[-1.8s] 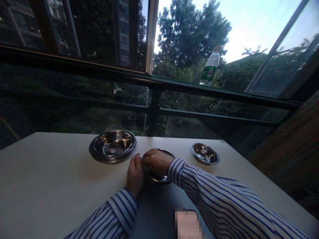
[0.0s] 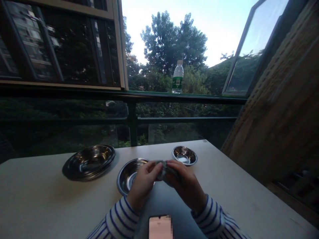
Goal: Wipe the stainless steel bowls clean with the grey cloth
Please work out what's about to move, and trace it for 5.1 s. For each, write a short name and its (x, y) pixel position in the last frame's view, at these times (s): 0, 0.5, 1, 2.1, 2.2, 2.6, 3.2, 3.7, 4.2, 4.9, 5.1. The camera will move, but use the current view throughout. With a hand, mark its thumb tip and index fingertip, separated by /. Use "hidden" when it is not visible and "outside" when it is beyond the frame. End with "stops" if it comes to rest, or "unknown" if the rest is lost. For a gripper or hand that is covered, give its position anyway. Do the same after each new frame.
grey cloth: (164, 172) (167, 176) (170, 163) (165, 169) (165, 167) (162, 165) (165, 175) (170, 165) (171, 174) (168, 163) (168, 162)
left hand: (164, 163)/(167, 162) (161, 154)/(163, 150) (160, 157)/(154, 149) (156, 151)/(155, 149) (152, 149)/(151, 146) (144, 147)/(145, 143) (164, 148)/(162, 148) (161, 143)/(156, 139) (170, 157)/(169, 153) (147, 143)/(143, 141) (145, 144)/(142, 139)
right hand: (170, 177)/(167, 166) (174, 165)/(170, 162) (178, 149)/(175, 151) (176, 155)/(170, 154) (179, 154)/(172, 148) (189, 155)/(180, 152) (184, 204)/(170, 166) (177, 166)/(175, 165) (176, 155)/(171, 140) (191, 144)/(193, 130) (195, 142)/(196, 130)

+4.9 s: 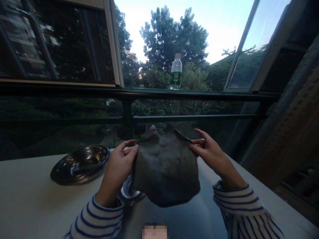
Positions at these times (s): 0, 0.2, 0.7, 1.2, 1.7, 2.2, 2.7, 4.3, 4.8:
medium stainless steel bowl: (131, 186) (131, 186) (131, 186) (131, 186) (131, 186) (131, 186) (131, 186) (132, 181) (134, 176)
grey cloth: (165, 167) (164, 164) (162, 157) (163, 165) (158, 163) (165, 160) (153, 160) (177, 174) (173, 179)
left hand: (141, 145)/(138, 141) (139, 145)/(136, 140) (140, 151)/(138, 152) (144, 151)/(146, 150) (156, 155)/(159, 150) (159, 165)/(158, 154) (152, 153)/(152, 150) (143, 201)/(146, 197) (142, 188)/(145, 183)
right hand: (190, 144)/(193, 129) (194, 142)/(196, 129) (193, 147)/(188, 146) (188, 143)/(188, 142) (163, 181)/(152, 175) (174, 153)/(171, 149) (166, 173)/(157, 167) (179, 163)/(175, 162) (174, 167)/(169, 163)

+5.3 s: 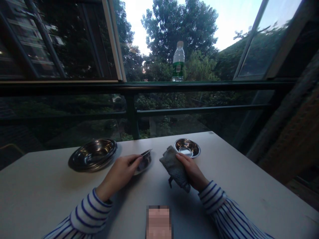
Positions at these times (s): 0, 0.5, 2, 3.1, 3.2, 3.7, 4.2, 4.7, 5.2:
medium stainless steel bowl: (140, 164) (144, 161) (144, 151) (145, 152) (146, 152) stops
grey cloth: (174, 168) (175, 168) (149, 154) (149, 157) (151, 155) (153, 157) stops
left hand: (144, 159)/(147, 159) (141, 149)/(144, 150) (143, 144)/(148, 141) (142, 145)/(148, 142) (144, 146)/(149, 142) (144, 146)/(149, 143) (145, 146)/(151, 143) stops
right hand: (176, 155)/(171, 153) (177, 154)/(172, 153) (152, 167)/(146, 153) (150, 169)/(143, 158) (151, 167)/(146, 154) stops

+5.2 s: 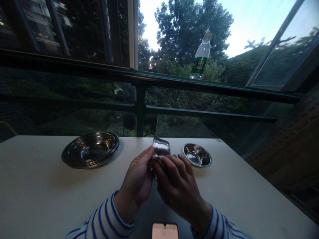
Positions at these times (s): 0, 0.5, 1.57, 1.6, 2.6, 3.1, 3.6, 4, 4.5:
medium stainless steel bowl: (161, 156) (166, 159) (168, 164) (168, 164) (165, 160) (166, 162) (164, 158) (162, 160) (163, 161)
grey cloth: (162, 164) (170, 157) (177, 157) (177, 157) (173, 172) (176, 182) (173, 165) (175, 185) (176, 185)
left hand: (157, 149)/(163, 145) (161, 150)/(167, 145) (166, 153)/(172, 148) (166, 153)/(171, 147) (163, 153)/(168, 146) (164, 154)/(169, 148) (158, 150)/(165, 149) (157, 150)/(162, 148) (158, 152)/(164, 151)
right hand: (161, 176)/(155, 160) (166, 172)/(161, 155) (174, 169)/(168, 154) (173, 171)/(166, 155) (171, 177)/(162, 157) (173, 174)/(164, 154) (165, 183)/(156, 164) (171, 174)/(164, 156) (173, 173)/(164, 157)

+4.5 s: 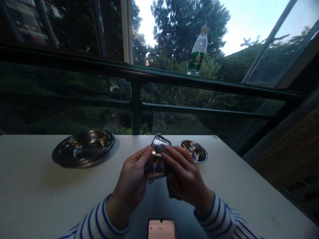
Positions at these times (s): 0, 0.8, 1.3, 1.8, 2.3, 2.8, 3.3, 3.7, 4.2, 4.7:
grey cloth: (172, 182) (172, 181) (174, 181) (168, 181) (174, 180) (176, 180) (168, 171) (168, 178) (169, 181) (176, 181)
left hand: (154, 149)/(160, 148) (157, 150)/(162, 147) (162, 153)/(167, 148) (159, 152)/(164, 147) (162, 153)/(167, 148) (163, 155)/(168, 150) (154, 151)/(161, 147) (156, 150)/(162, 147) (158, 152)/(164, 148) (163, 155)/(167, 149)
right hand: (170, 170)/(160, 155) (168, 172)/(160, 155) (171, 167)/(163, 151) (165, 175)/(157, 158) (169, 170)/(161, 154) (173, 161)/(165, 149) (162, 182)/(153, 160) (165, 179)/(156, 159) (166, 176)/(157, 158) (173, 166)/(164, 151)

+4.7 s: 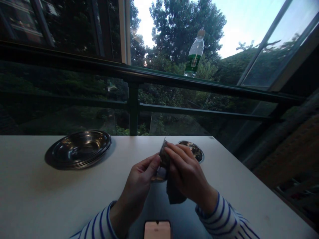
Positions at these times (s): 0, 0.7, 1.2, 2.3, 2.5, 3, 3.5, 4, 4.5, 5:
medium stainless steel bowl: (161, 162) (161, 159) (160, 160) (160, 158) (161, 161) (160, 158) (161, 158) (158, 157) (156, 157) (159, 159)
grey cloth: (173, 182) (171, 185) (173, 185) (167, 181) (174, 183) (167, 184) (168, 185) (165, 173) (163, 176) (170, 184)
left hand: (160, 156)/(165, 150) (156, 153)/(162, 148) (154, 152)/(160, 150) (153, 154)/(159, 151) (155, 156)/(161, 153) (155, 156)/(160, 151) (156, 157)/(160, 152) (154, 155)/(160, 150) (151, 154)/(158, 148) (158, 158)/(161, 150)
right hand: (170, 167)/(162, 152) (167, 173)/(158, 156) (170, 168)/(164, 153) (166, 175)/(157, 161) (171, 165)/(164, 152) (165, 174)/(157, 158) (165, 173)/(157, 154) (163, 176)/(154, 160) (160, 182)/(151, 162) (167, 173)/(158, 155)

